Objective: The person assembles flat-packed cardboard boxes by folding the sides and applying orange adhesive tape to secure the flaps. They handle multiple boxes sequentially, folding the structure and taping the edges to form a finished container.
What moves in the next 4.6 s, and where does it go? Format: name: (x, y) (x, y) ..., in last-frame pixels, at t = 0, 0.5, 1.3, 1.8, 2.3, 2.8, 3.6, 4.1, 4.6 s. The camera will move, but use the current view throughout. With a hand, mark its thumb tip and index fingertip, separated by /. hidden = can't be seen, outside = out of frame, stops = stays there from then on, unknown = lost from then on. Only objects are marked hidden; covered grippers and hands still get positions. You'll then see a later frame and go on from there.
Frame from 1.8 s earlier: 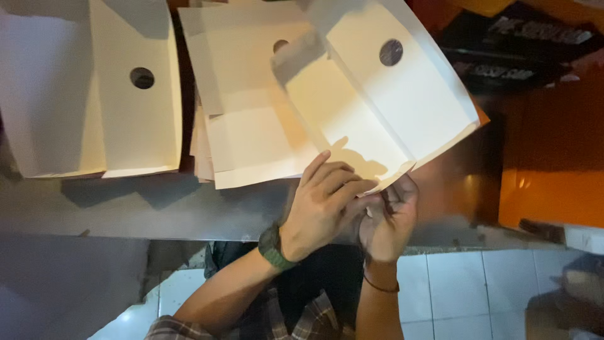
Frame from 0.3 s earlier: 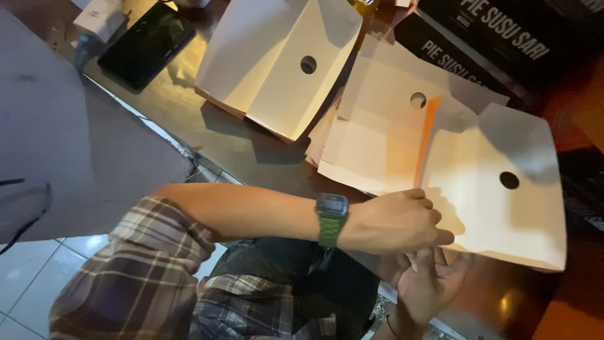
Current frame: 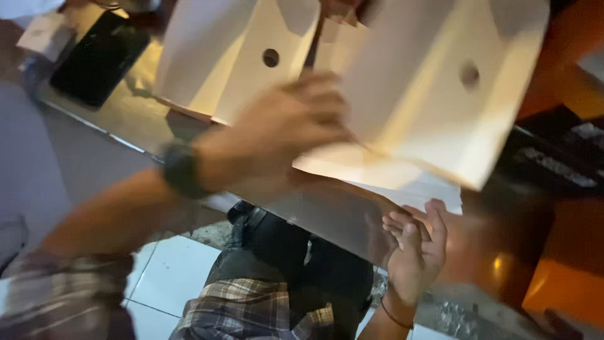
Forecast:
white and orange cardboard pie box with round hole: (429, 80) (219, 47) (210, 57) (220, 63) (232, 47) stops
white and orange cardboard pie box blank with round hole: (363, 162) (363, 162) (363, 162) (363, 162) (407, 114) (444, 153) (393, 203) (397, 196) (399, 179)
left hand: (338, 169)/(355, 146) (160, 81)/(178, 95) (207, 125)/(223, 106) (206, 117)/(221, 118) (296, 196)/(316, 177) (322, 195)/(327, 195) (306, 163)/(310, 147) (314, 155)/(315, 141) (301, 160)/(298, 143)
right hand: (410, 229)/(430, 208) (406, 230)/(409, 216) (407, 229)/(409, 217) (408, 230)/(411, 218) (396, 200)/(404, 179) (417, 226)/(416, 222) (421, 276)/(415, 265) (428, 249)/(424, 247) (452, 241)/(434, 240)

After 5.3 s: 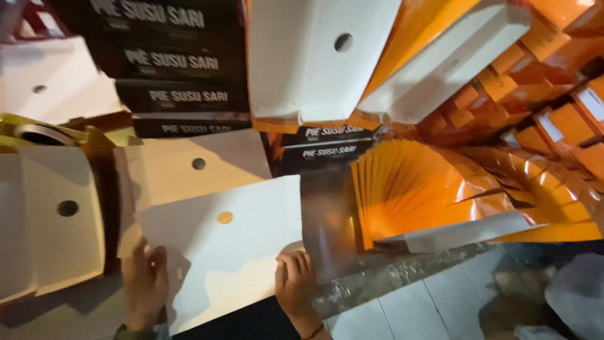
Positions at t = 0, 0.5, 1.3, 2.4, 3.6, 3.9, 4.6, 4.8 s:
white and orange cardboard pie box blank with round hole: (226, 247) (232, 252) (222, 254) (218, 248) (260, 289) (241, 309) (226, 315) (231, 312)
left hand: (162, 258)/(147, 243) (162, 260)/(154, 252) (147, 269)/(142, 270) (277, 321)/(276, 294) (194, 314)/(208, 299) (162, 297)/(171, 297) (184, 315)/(185, 315) (190, 322)/(190, 322)
right hand: (283, 265)/(278, 266) (278, 264)/(277, 268) (278, 264)/(278, 266) (236, 228)/(236, 217) (197, 295)/(219, 268) (188, 298)/(191, 291) (198, 314)/(200, 308) (193, 319)/(195, 317)

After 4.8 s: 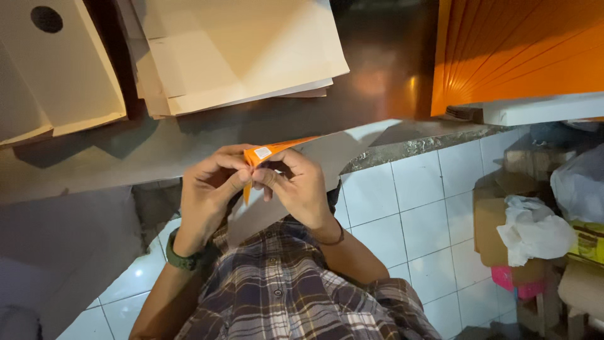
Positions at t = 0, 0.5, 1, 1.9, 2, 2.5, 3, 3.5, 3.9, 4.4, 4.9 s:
white and orange cardboard pie box blank with round hole: (297, 170) (299, 156) (312, 128) (292, 145) (299, 149) (271, 162) (296, 145) (266, 162) (275, 163) (283, 109) (308, 121)
left hand: (260, 178)/(259, 178) (180, 151)/(242, 122) (279, 207)/(253, 136) (190, 175)/(232, 143) (196, 184)/(232, 152) (222, 181)/(215, 143) (243, 171)/(252, 173) (197, 190)/(199, 179) (193, 168)/(201, 167) (222, 148)/(205, 128) (231, 158)/(233, 154)
right hand: (257, 174)/(257, 171) (225, 214)/(234, 149) (275, 164)/(270, 141) (272, 166)/(286, 120) (267, 176)/(286, 118) (273, 196)/(282, 174) (281, 166)/(271, 167) (300, 170)/(314, 160) (357, 153)/(348, 164) (358, 106)/(355, 98) (262, 147)/(262, 132)

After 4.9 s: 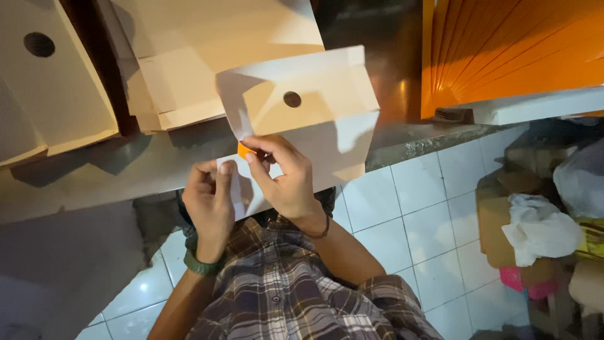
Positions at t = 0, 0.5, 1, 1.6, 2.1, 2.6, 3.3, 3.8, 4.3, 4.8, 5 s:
white and orange cardboard pie box blank with round hole: (294, 130) (308, 140) (313, 140) (313, 144) (297, 150) (281, 115) (258, 99) (291, 112) (305, 123) (292, 131) (282, 122)
left hand: (221, 170)/(223, 166) (227, 168)/(233, 183) (235, 180)/(243, 188) (237, 180)/(242, 179) (250, 204)/(246, 183) (224, 181)/(225, 156) (205, 171)/(209, 189) (221, 177)/(223, 183) (243, 202)/(242, 199) (250, 210)/(245, 190) (228, 198)/(228, 169)
right hand: (248, 157)/(247, 143) (249, 181)/(246, 176) (255, 176)/(254, 169) (249, 181)/(251, 173) (242, 201)/(246, 192) (227, 195)/(213, 149) (229, 186)/(241, 199) (231, 200)/(236, 191) (237, 200)/(246, 185) (249, 200)/(242, 195) (255, 181)/(256, 163)

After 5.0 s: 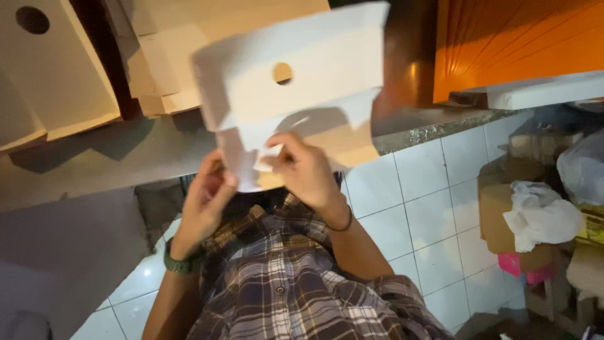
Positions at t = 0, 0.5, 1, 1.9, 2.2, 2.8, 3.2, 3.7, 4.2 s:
white and orange cardboard pie box blank with round hole: (291, 106) (256, 117) (219, 81) (214, 101) (212, 106) (191, 85) (201, 66) (204, 81) (194, 86)
left hand: (236, 184)/(235, 155) (139, 160)/(141, 127) (279, 174)/(266, 144) (302, 186)/(298, 172) (306, 192)/(314, 166) (254, 166)/(241, 152) (286, 157)/(252, 115) (279, 159)/(248, 125) (279, 150)/(251, 112)
right hand: (263, 167)/(264, 148) (364, 117)/(362, 108) (292, 176)/(286, 163) (313, 197)/(310, 191) (308, 195)/(316, 191) (283, 169)/(311, 130) (298, 162)/(286, 157) (304, 155)/(306, 149) (306, 153)/(307, 146)

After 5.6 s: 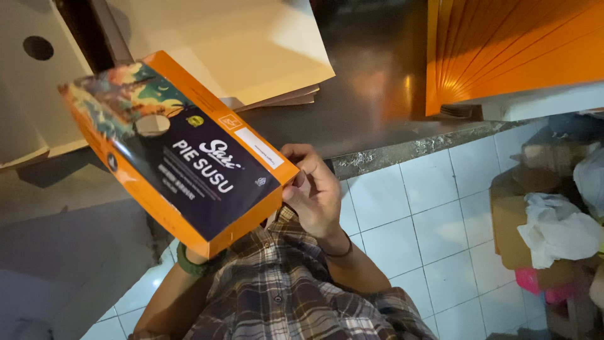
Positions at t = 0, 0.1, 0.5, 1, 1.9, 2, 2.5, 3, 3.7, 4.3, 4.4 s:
white and orange cardboard pie box blank with round hole: (179, 151) (179, 151) (155, 148) (236, 91) (179, 106) (170, 126) (235, 76) (167, 125) (200, 155) (175, 133) (180, 120)
left hand: (253, 162)/(248, 160) (262, 170)/(255, 170) (262, 186)/(258, 196) (284, 185)/(283, 181) (276, 165)/(271, 170) (273, 168)/(269, 170) (276, 170)/(283, 163) (211, 202)/(202, 165) (184, 218)/(227, 190) (112, 206)/(76, 192) (217, 230)/(195, 177)
right hand: (289, 193)/(299, 195) (291, 190)/(296, 191) (257, 217)/(275, 194) (298, 166)/(307, 147) (287, 161)/(283, 160) (283, 166)/(278, 168) (291, 159)/(297, 159) (261, 193)/(260, 188) (258, 191)/(271, 203) (246, 197)/(232, 197) (244, 192)/(231, 194)

